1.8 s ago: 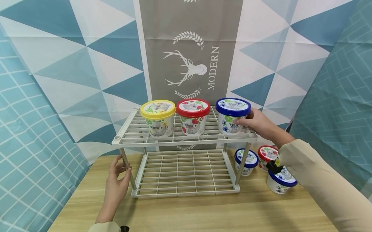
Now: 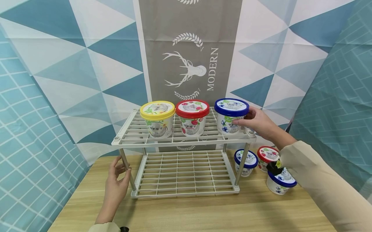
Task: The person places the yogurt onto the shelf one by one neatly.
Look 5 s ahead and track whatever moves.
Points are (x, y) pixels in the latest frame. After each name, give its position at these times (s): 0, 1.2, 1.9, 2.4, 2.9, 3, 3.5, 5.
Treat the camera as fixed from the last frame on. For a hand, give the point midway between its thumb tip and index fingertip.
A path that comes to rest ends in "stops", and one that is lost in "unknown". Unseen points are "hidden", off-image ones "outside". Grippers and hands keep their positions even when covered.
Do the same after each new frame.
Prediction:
right hand: (233, 115) (263, 132) (288, 156) (294, 165) (294, 176) (292, 178) (288, 183) (283, 179)

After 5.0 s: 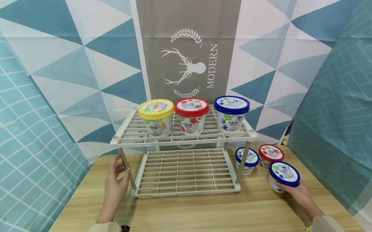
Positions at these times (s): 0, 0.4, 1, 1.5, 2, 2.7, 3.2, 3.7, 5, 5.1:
blue-lidded yogurt tub: (283, 177) (283, 178) (283, 179) (281, 180) (278, 182) (275, 183) (270, 184) (266, 186) (254, 192) (253, 192)

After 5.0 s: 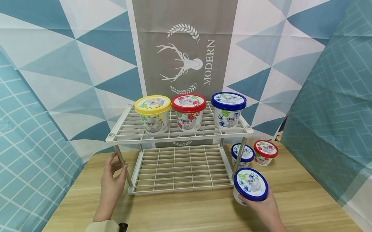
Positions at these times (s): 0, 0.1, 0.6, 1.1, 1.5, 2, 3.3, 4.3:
blue-lidded yogurt tub: (250, 187) (249, 188) (243, 188) (238, 187) (235, 186) (231, 184) (216, 178) (206, 174)
right hand: (250, 190) (249, 190) (244, 192) (238, 191) (235, 189) (229, 187) (213, 180) (204, 177)

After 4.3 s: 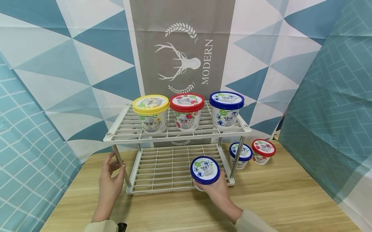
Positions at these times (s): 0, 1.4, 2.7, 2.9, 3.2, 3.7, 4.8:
blue-lidded yogurt tub: (205, 173) (191, 170) (176, 167) (175, 168) (173, 169) (171, 170) (165, 170)
right hand: (202, 176) (187, 172) (172, 169) (171, 169) (169, 169) (167, 170) (160, 170)

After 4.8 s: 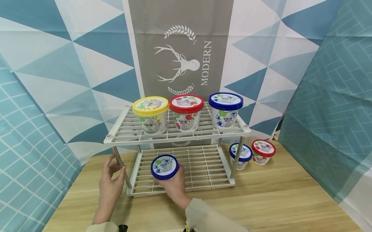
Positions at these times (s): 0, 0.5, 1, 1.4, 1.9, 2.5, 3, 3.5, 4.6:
right hand: (160, 172) (160, 172) (159, 171) (159, 171) (160, 175) (159, 176) (160, 175) (171, 172) (206, 166)

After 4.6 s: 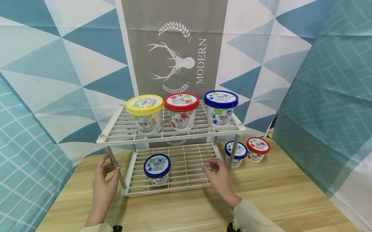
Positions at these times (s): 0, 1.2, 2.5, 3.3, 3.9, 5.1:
right hand: (202, 165) (241, 162) (240, 160) (235, 155) (233, 153) (240, 157)

